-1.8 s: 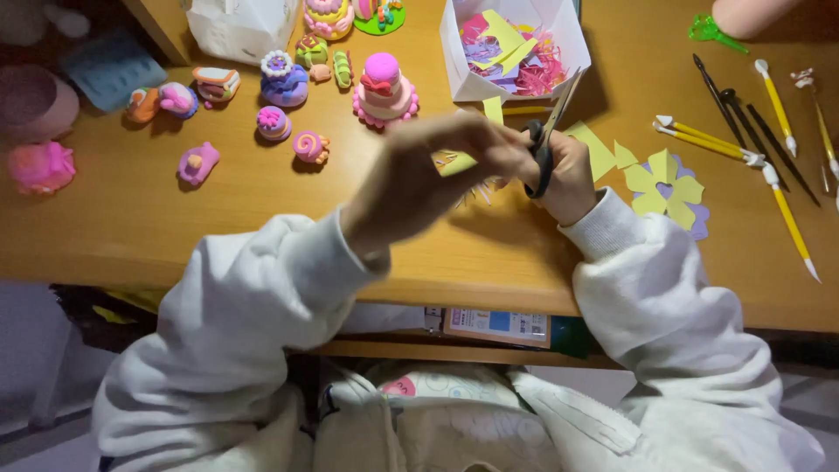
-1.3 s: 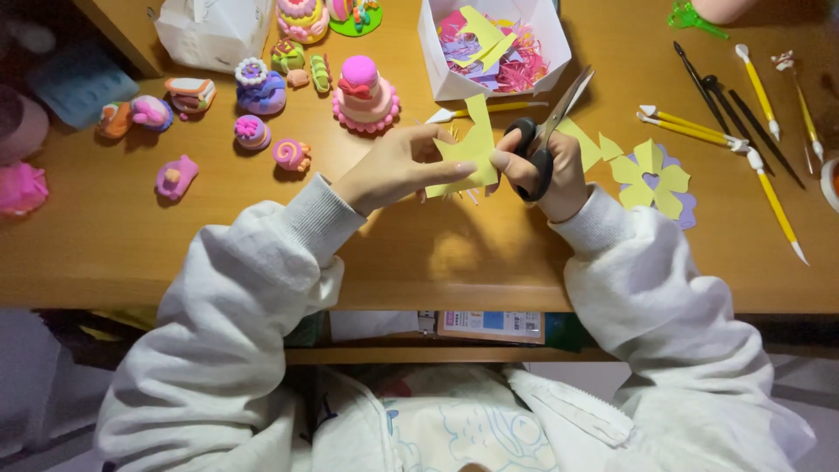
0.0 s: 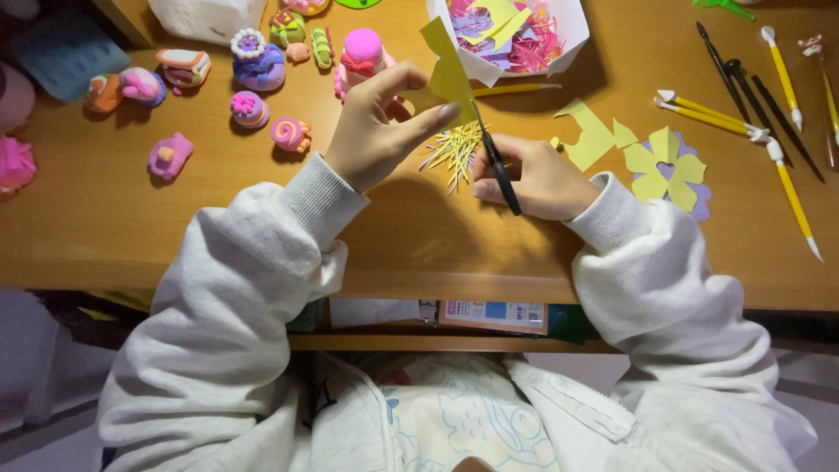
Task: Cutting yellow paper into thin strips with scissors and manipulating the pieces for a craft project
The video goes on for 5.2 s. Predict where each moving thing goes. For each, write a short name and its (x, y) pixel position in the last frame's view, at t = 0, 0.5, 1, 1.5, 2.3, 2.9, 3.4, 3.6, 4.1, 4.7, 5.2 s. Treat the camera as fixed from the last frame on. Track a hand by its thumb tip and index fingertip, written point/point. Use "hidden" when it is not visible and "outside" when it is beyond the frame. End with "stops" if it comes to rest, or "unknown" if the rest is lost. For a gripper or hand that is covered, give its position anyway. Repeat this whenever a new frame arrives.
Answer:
notched yellow paper piece: (448, 81) (450, 83) (450, 83) (449, 81) (455, 93) (461, 103) (463, 108) (466, 113) (470, 119) (476, 128) (478, 134)
left hand: (456, 109)/(442, 102) (456, 111)/(445, 104) (456, 110)/(444, 103) (454, 108)/(444, 103) (459, 119)/(455, 107) (465, 128)/(452, 122) (465, 133)/(458, 124) (469, 137)/(455, 132) (471, 144)/(454, 137) (475, 151)/(460, 139) (477, 158)/(459, 147)
right hand: (470, 189)/(481, 179) (470, 187)/(479, 179) (467, 187)/(479, 178) (466, 183)/(484, 178) (461, 172)/(488, 175) (464, 167)/(487, 173) (464, 163)/(487, 175) (465, 165)/(485, 173) (470, 166)/(478, 165) (481, 173)/(481, 161) (482, 176)/(480, 157)

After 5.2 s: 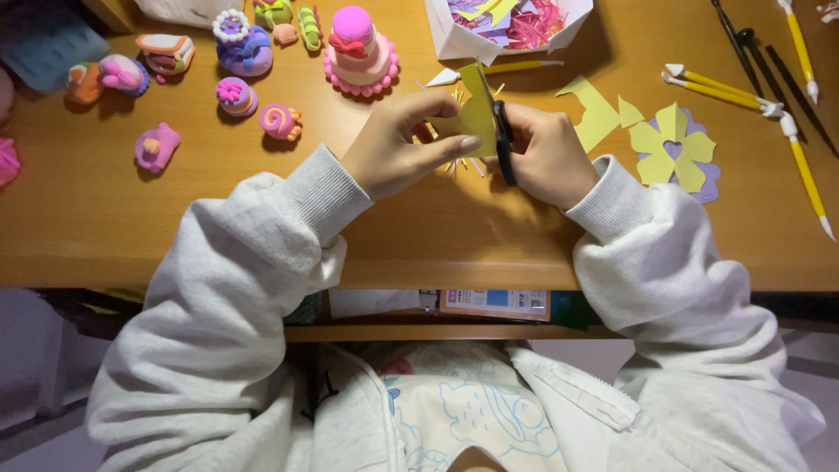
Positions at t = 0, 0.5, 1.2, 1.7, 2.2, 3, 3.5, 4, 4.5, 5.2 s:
notched yellow paper piece: (476, 115) (478, 121) (452, 83) (442, 67) (444, 68) (442, 69) (445, 76) (447, 81) (454, 90) (461, 97)
left hand: (475, 141)/(456, 130) (476, 146)/(457, 136) (459, 109)/(446, 103) (448, 94)/(430, 94) (450, 95)/(436, 93) (449, 97)/(436, 93) (452, 103)/(442, 97) (453, 105)/(442, 102) (461, 115)/(443, 112) (466, 121)/(445, 118)
right hand: (481, 160)/(479, 139) (477, 147)/(478, 134) (471, 136)/(488, 153) (464, 173)/(481, 155) (462, 178)/(479, 156) (461, 172)/(488, 160) (462, 162)/(490, 158) (465, 147)/(488, 164) (463, 146)/(488, 160) (466, 146)/(490, 157)

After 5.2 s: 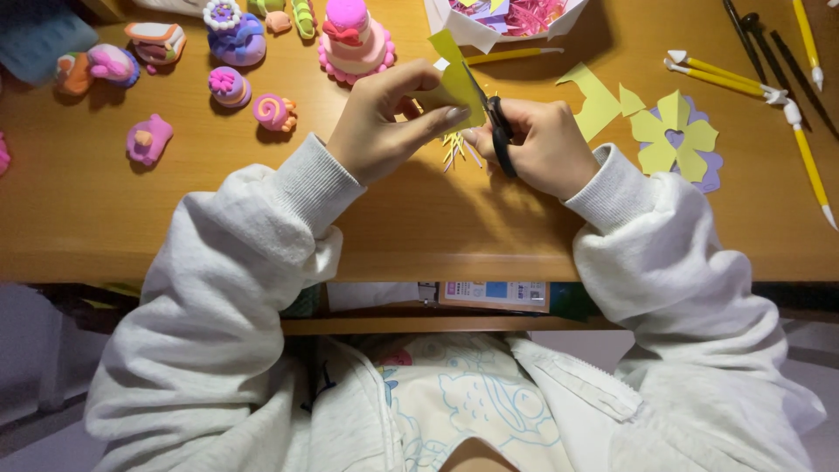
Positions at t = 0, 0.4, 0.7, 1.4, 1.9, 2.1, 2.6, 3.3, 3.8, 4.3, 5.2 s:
notched yellow paper piece: (459, 87) (463, 91) (467, 99) (470, 106) (473, 109) (472, 109) (473, 112) (435, 59) (425, 47) (430, 52) (436, 59)
left hand: (464, 111)/(443, 108) (466, 118)/(446, 112) (470, 126)/(450, 114) (471, 131)/(452, 125) (473, 137)/(453, 127) (472, 137)/(453, 125) (472, 142)/(457, 123) (444, 84)/(432, 76) (433, 74)/(422, 56) (437, 79)/(427, 66) (447, 86)/(428, 82)
right hand: (465, 137)/(489, 148) (473, 140)/(493, 145) (466, 142)/(483, 140) (485, 154)/(487, 138) (470, 149)/(488, 140) (483, 152)/(502, 141) (492, 145)/(496, 145) (462, 137)/(486, 144) (468, 146)/(480, 143) (461, 162)/(476, 150) (460, 158)/(486, 151)

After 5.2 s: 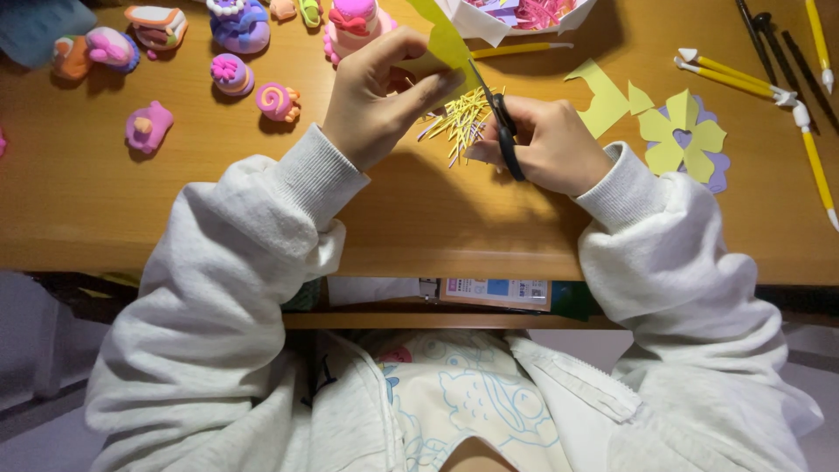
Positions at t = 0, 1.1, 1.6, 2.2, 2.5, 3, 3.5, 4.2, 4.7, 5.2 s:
notched yellow paper piece: (447, 50) (451, 58) (456, 66) (463, 79) (468, 85) (468, 89) (471, 94) (476, 101) (478, 107) (478, 111)
left hand: (457, 78)/(438, 73) (460, 84)/(449, 81) (466, 93)/(446, 94) (470, 105)/(444, 103) (473, 111)/(460, 106) (473, 114)/(455, 107) (475, 119)/(454, 111) (480, 127)/(464, 121) (481, 134)/(474, 130) (481, 138)/(459, 131)
right hand: (468, 152)/(494, 145) (468, 138)/(493, 147) (469, 136)/(494, 144) (467, 136)/(494, 147) (469, 138)/(492, 141) (470, 136)/(490, 145) (478, 140)/(494, 140) (486, 144)/(489, 134) (484, 138)/(488, 132) (485, 132)/(494, 133)

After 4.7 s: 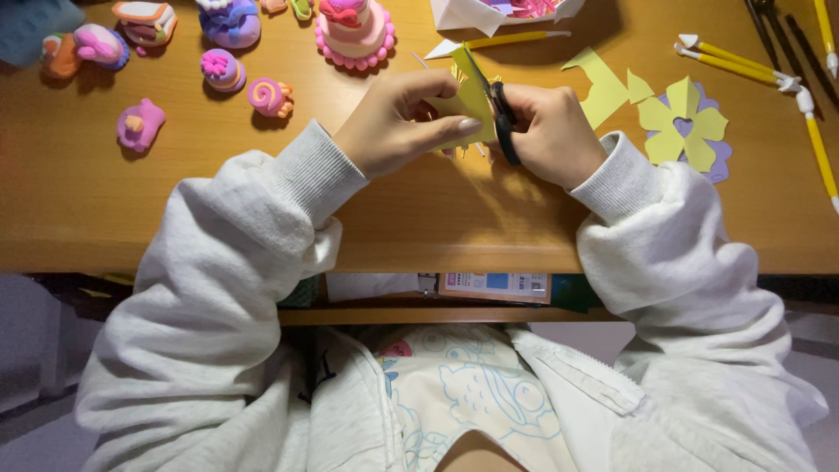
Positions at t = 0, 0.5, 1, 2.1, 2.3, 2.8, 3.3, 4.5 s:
notched yellow paper piece: (472, 98) (473, 103) (466, 86) (439, 45) (438, 44) (438, 43) (443, 49) (452, 70)
left hand: (476, 126)/(468, 122) (476, 130)/(454, 124) (469, 115)/(446, 107) (450, 69)/(442, 63) (449, 70)/(441, 64) (448, 68)/(439, 65) (453, 77)/(439, 73) (464, 94)/(441, 93)
right hand: (480, 131)/(485, 124) (481, 124)/(490, 125) (488, 126)/(497, 132) (459, 149)/(480, 138) (458, 150)/(482, 138) (463, 142)/(493, 136) (462, 140)/(490, 137) (459, 135)/(488, 138)

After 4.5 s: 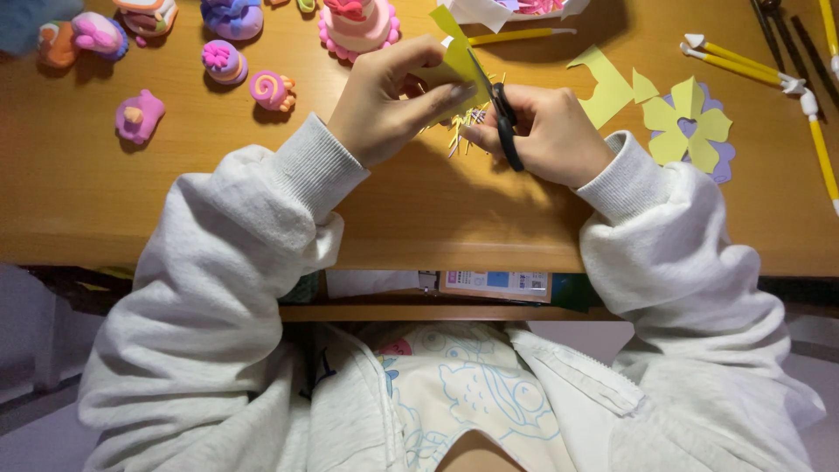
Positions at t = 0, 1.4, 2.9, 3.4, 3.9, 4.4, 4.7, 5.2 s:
black-handled scissors: (497, 102) (499, 101) (500, 99) (500, 97) (502, 96) (502, 92) (492, 100) (541, 72)
notched yellow paper piece: (459, 66) (468, 82) (476, 99) (477, 103) (477, 105) (432, 30) (438, 33) (467, 57)
left hand: (470, 90)/(447, 89) (477, 106)/(460, 102) (482, 126)/(459, 121) (482, 127)/(457, 122) (482, 128)/(450, 123) (445, 44)/(439, 34) (454, 59)/(450, 45) (477, 72)/(472, 63)
right hand: (464, 132)/(493, 135) (470, 130)/(489, 129) (484, 142)/(486, 127) (491, 128)/(494, 128) (493, 129)/(500, 134) (467, 130)/(489, 127) (463, 144)/(486, 139) (484, 89)/(499, 86)

